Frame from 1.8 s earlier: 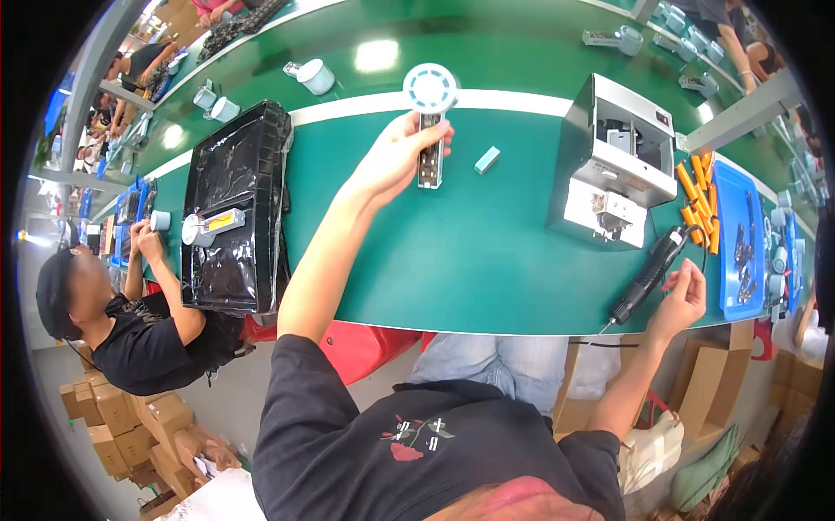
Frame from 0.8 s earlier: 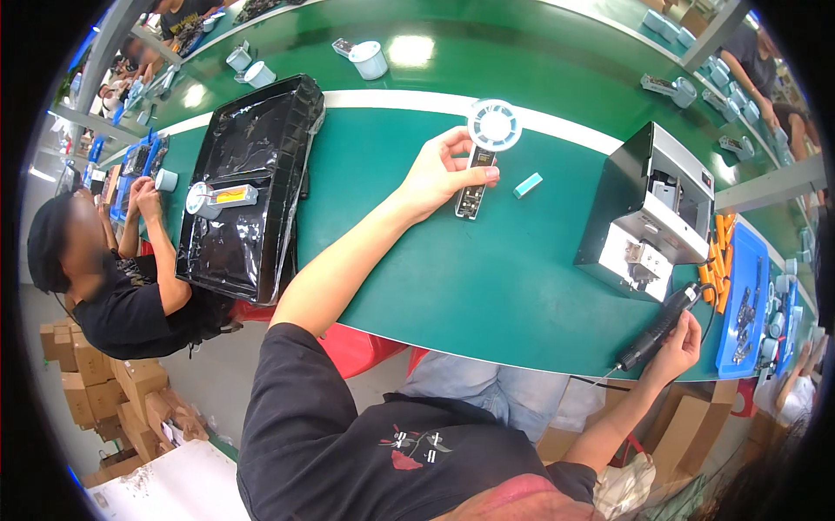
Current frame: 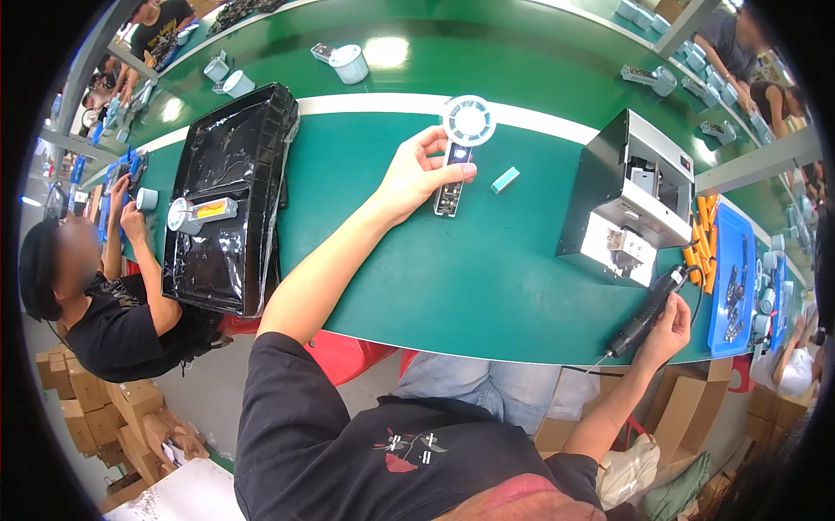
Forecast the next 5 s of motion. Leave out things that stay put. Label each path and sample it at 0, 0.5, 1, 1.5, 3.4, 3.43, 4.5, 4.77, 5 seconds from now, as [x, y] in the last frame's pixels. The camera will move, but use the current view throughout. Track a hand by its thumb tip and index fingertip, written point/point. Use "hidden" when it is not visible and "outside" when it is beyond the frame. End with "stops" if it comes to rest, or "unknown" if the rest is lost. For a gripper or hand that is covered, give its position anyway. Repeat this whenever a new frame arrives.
light blue handheld fan with open handle: [461, 148] [450, 150] [416, 144] [418, 142] [460, 151] stops
left hand: [470, 169]/[465, 134] [462, 170]/[454, 135] [430, 161]/[424, 132] [430, 157]/[426, 129] [469, 173]/[465, 134] stops
right hand: [673, 296]/[669, 293] [671, 303]/[670, 309] [661, 293]/[658, 307] [661, 296]/[656, 313] [672, 302]/[671, 319] stops

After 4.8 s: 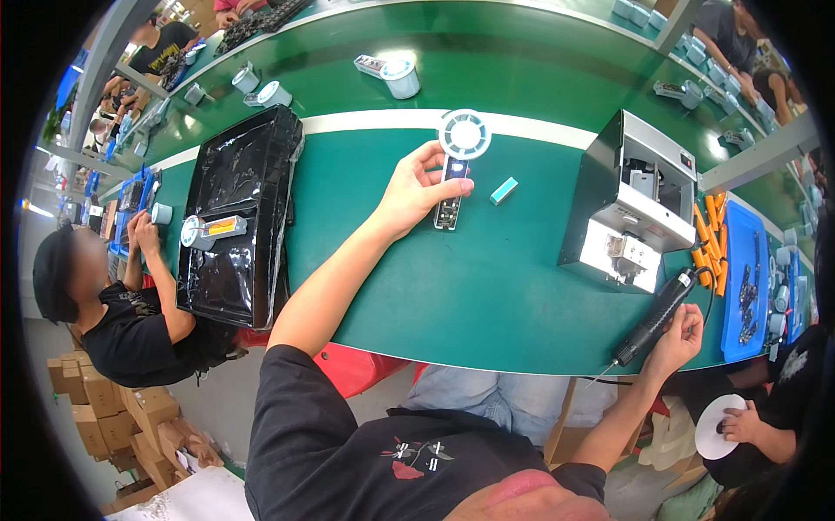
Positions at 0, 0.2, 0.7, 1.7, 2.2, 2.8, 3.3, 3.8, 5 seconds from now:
light blue handheld fan with open handle: [458, 162] [458, 162] [459, 163] [461, 167] [496, 131] [475, 120] [474, 142] [476, 144] [465, 148]
light blue handheld fan with open handle: [390, 73] [390, 73] [390, 73] [390, 73] [390, 73] [390, 73] [390, 73] [390, 73] [437, 74]
small teal and white block: [502, 190] [502, 190] [502, 190] [502, 190] [499, 157] [487, 168] stops
left hand: [468, 184]/[463, 147] [468, 184]/[463, 145] [468, 184]/[463, 144] [480, 195]/[469, 155] [486, 166]/[484, 127] [458, 144]/[472, 104] [453, 149]/[477, 116] [460, 153]/[478, 117] [422, 69]/[445, 42]

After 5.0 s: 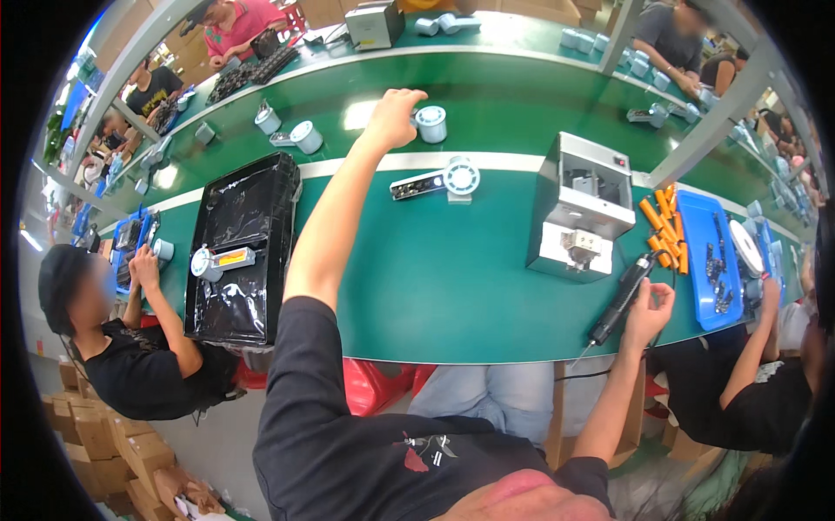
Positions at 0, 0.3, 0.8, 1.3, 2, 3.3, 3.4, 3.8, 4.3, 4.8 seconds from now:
light blue handheld fan with open handle: [420, 122] [430, 112] [495, 334] [511, 304] [517, 284] [504, 284] [501, 284] stops
black electric screwdriver: [621, 301] [621, 301] [621, 301] [621, 301] [622, 300] [578, 220] [568, 224] [524, 227] [517, 234] [507, 237]
left hand: [406, 119]/[424, 95] [419, 124]/[435, 100] [488, 295]/[461, 231] [509, 309]/[482, 244] [507, 318]/[512, 249] [521, 312]/[521, 249] stops
right hand: [646, 279]/[653, 285] [633, 273]/[648, 277] [630, 263]/[645, 267] [627, 268]/[647, 270] [625, 277]/[649, 281] [632, 198]/[661, 181] [628, 205]/[658, 185] [593, 224]/[635, 196] [584, 232]/[635, 201] [577, 255]/[639, 196]

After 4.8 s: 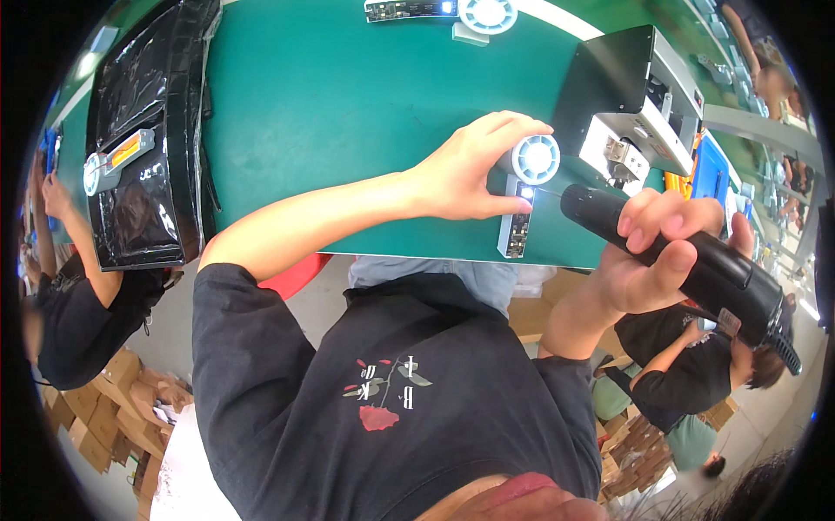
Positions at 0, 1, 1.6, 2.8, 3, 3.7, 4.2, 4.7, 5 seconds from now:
light blue handheld fan with open handle: [524, 186] [522, 150] stops
black electric screwdriver: [676, 255] [755, 241] [658, 329] [634, 320] [631, 320] [640, 315] [639, 314] [629, 319] [712, 299]
left hand: [526, 207]/[554, 132] [521, 189]/[537, 102] [520, 197]/[549, 122] stops
right hand: [691, 263]/[757, 215] [774, 196]/[790, 201] [680, 317]/[725, 312] [649, 312]/[699, 314] [645, 330]/[701, 315] [682, 408]/[749, 317] [672, 425]/[745, 315] [645, 433]/[719, 319] [740, 410]/[789, 293]

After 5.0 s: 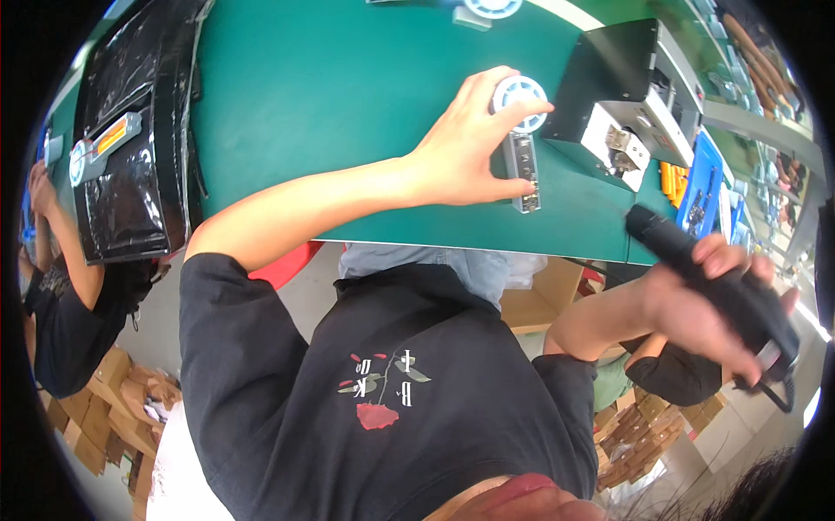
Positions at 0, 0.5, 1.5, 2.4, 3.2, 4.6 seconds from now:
light blue handheld fan with open handle: [521, 138] [519, 138] [518, 137] [528, 159] [530, 164] [533, 167]
black electric screwdriver: [715, 287] [713, 247] [672, 276] [737, 245] [692, 233] [684, 249]
left hand: [522, 183]/[554, 111] [522, 181]/[552, 109] [521, 184]/[555, 111] [520, 192]/[556, 123] [524, 189]/[558, 129] [528, 190]/[560, 131]
right hand: [741, 396]/[788, 282] [763, 342]/[775, 223] [709, 380]/[743, 257] [771, 350]/[793, 240] [745, 360]/[771, 197] [727, 362]/[756, 206]

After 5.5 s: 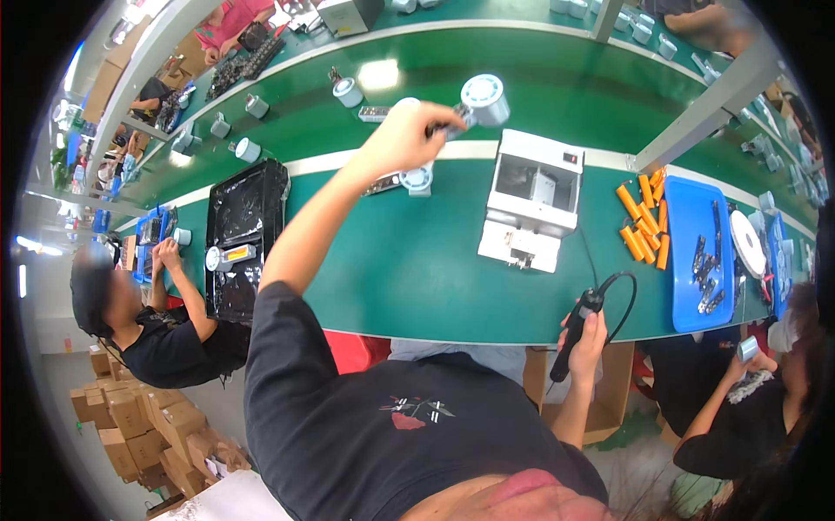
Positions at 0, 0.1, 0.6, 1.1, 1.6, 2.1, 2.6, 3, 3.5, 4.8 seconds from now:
light blue handheld fan with open handle: [467, 111] [481, 74] [476, 73] [476, 73] hidden hidden hidden hidden hidden hidden
light blue handheld fan with open handle: [390, 112] [390, 112] [390, 112] [408, 172] [442, 290] [441, 291] [448, 296] stops
black electric screwdriver: [575, 336] [575, 335] [570, 344] [583, 329] [584, 330] [586, 331] [599, 243] [538, 269] [481, 281] [469, 296]
left hand: [443, 137]/[463, 128] [449, 93]/[465, 90] [395, 106]/[431, 85] [422, 179]/[390, 101] [458, 304]/[422, 244] [454, 303]/[430, 254] [464, 305]/[436, 260] stops
right hand: [594, 311]/[579, 300] [591, 313]/[578, 301] [589, 323]/[575, 311] [604, 297]/[583, 293] [605, 294]/[583, 292] [616, 296]/[594, 285] [659, 267]/[650, 173] [579, 285]/[573, 198] [497, 314]/[513, 212] [467, 340]/[505, 224]

